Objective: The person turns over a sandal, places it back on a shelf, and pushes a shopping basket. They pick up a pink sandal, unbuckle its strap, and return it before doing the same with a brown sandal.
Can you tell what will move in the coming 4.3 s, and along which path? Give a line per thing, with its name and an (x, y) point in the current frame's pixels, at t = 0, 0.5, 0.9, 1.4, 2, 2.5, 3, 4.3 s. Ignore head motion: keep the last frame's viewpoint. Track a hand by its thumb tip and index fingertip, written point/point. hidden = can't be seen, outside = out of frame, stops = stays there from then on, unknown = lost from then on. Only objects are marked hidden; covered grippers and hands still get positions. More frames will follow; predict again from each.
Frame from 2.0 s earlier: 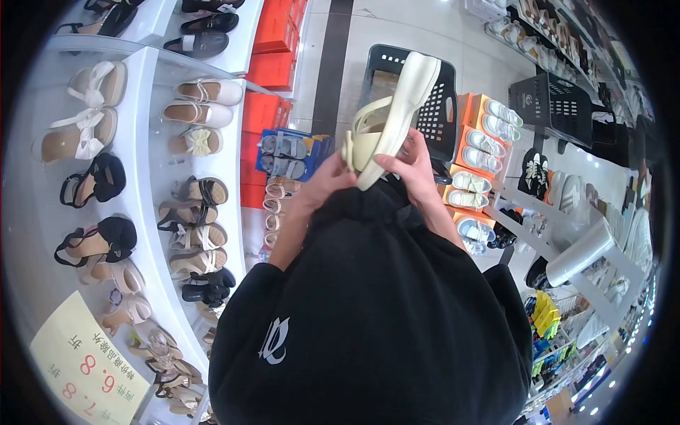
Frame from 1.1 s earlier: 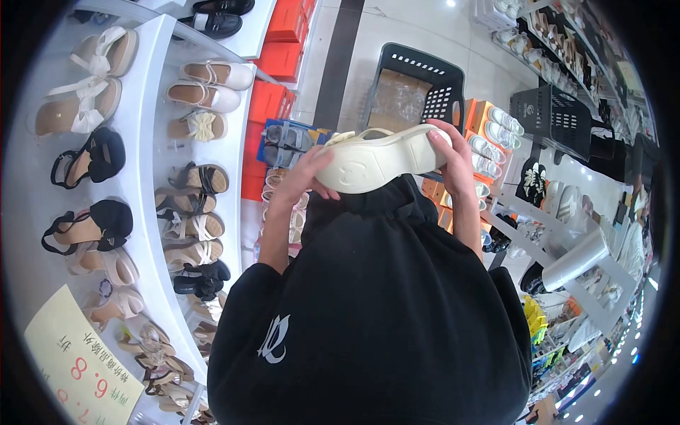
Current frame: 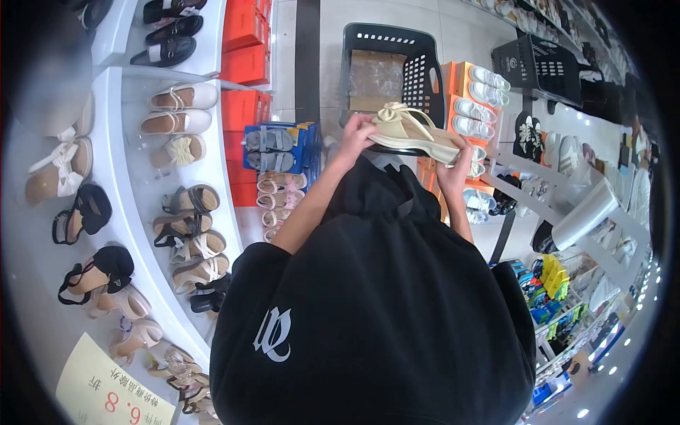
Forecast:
cream bow thong sandal: (414, 135) (415, 137) (428, 138) (443, 138) (447, 139) stops
left hand: (378, 130)/(369, 116) (379, 146)/(381, 128) (389, 145)/(391, 120) (394, 132)/(399, 114) (395, 126)/(405, 120) (395, 124)/(398, 112) (396, 121)/(399, 110) (390, 120)/(393, 112)
right hand: (439, 153)/(456, 137) (443, 132)/(448, 127) (466, 128)/(464, 126) (480, 143)/(473, 131) (487, 142)/(477, 131) (490, 145)/(486, 128) (492, 143)/(489, 127) (488, 143)/(483, 127)

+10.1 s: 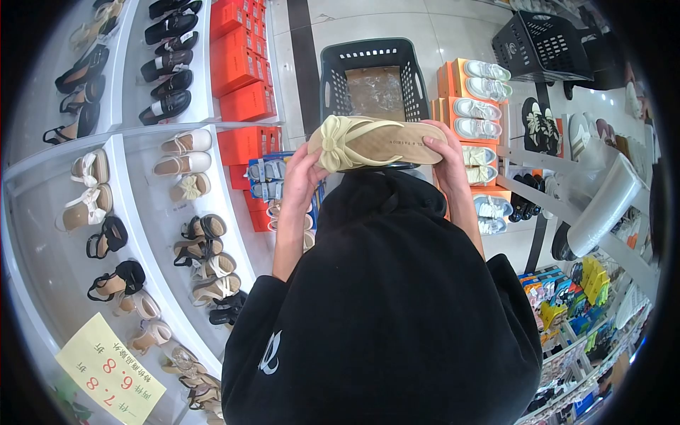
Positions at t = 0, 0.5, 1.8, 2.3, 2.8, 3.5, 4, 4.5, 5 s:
cream bow thong sandal: (377, 143) (376, 144) (375, 146) (374, 145) (372, 145) (306, 173) (196, 229) (189, 214) (189, 212)
left hand: (316, 149)/(324, 137) (315, 149)/(323, 137) (314, 151)/(322, 138) (314, 151)/(321, 137) (312, 151)/(318, 136) (308, 208)/(306, 187) (227, 225)/(228, 219) (202, 214)/(205, 211) (207, 208)/(211, 205)

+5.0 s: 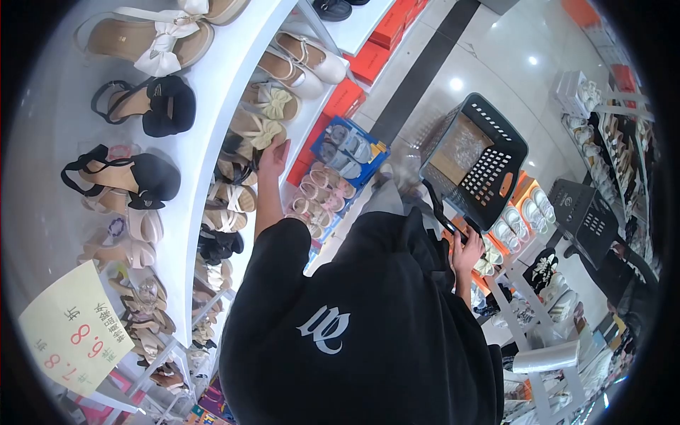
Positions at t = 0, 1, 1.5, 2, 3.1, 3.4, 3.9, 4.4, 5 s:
dark wheeled shopping basket with cardboard liner: (474, 161) (474, 159) (490, 141) (494, 113) (469, 90) (467, 85) (469, 80) (468, 74) (465, 66)
left hand: (276, 137)/(280, 136) (425, 207)/(421, 192) (490, 217)/(490, 205) (543, 194)/(533, 185) (566, 65)/(561, 68) (549, 35)/(547, 40) (519, 17)/(520, 22) (513, 7)/(517, 13) outside/(513, 1)
right hand: (457, 232)/(469, 226) (454, 234)/(470, 237) (507, 224)/(543, 209) (544, 218)/(560, 221) (580, 144)/(585, 146) (582, 110)/(584, 108) (594, 82)/(594, 81) (572, 44)/(570, 41) outside

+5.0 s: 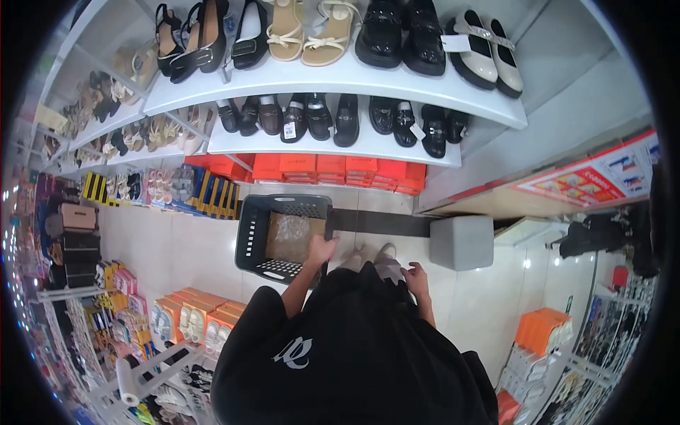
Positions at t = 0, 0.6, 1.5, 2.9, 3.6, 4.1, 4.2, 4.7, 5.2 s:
dark wheeled shopping basket with cardboard liner: (285, 238) (312, 237) (268, 237) (205, 232) (175, 252) (160, 254) (159, 252) (142, 240) (132, 238)
left hand: (337, 237)/(334, 246) (359, 258)/(348, 266) (324, 253)/(318, 256) (246, 233)/(247, 235) (206, 258)/(210, 255) (188, 272)/(190, 272) (185, 272)/(189, 268) (161, 258)/(164, 258) (147, 255)/(151, 254)
right hand: (402, 269)/(410, 264) (399, 224)/(400, 213) (323, 247)/(317, 231) (245, 218)/(238, 219) (208, 240)/(203, 239) (191, 253)/(189, 252) (188, 253)/(187, 251) (163, 242)/(164, 241) (151, 237)/(151, 239)

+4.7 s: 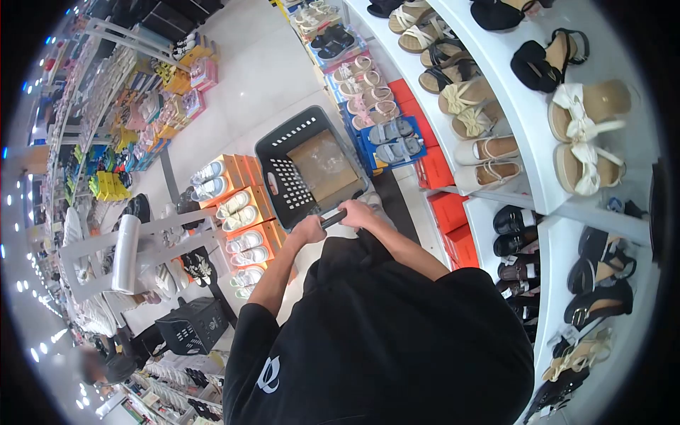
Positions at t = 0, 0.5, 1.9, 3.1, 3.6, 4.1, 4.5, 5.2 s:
dark wheeled shopping basket with cardboard liner: (311, 169) (297, 141) (267, 100) (264, 65) (260, 63) (260, 59) (270, 49) (265, 48)
pink strapped sandal: (375, 115) (375, 115) (375, 115) (375, 115) (375, 115) (375, 115) (375, 115) (359, 93)
left hand: (322, 232)/(321, 228) (304, 202)/(307, 198) (269, 146)/(271, 145) (262, 119)/(265, 119) (248, 103)/(249, 104) (249, 98)/(250, 99) (239, 106)/(239, 89) (244, 100)/(242, 86)
right hand: (343, 222)/(340, 211) (331, 190)/(325, 183) (295, 140)/(292, 131) (285, 104)/(280, 98) (270, 96)/(273, 85) (324, 115)/(335, 115) (364, 113)/(369, 116) (358, 90)/(361, 99)

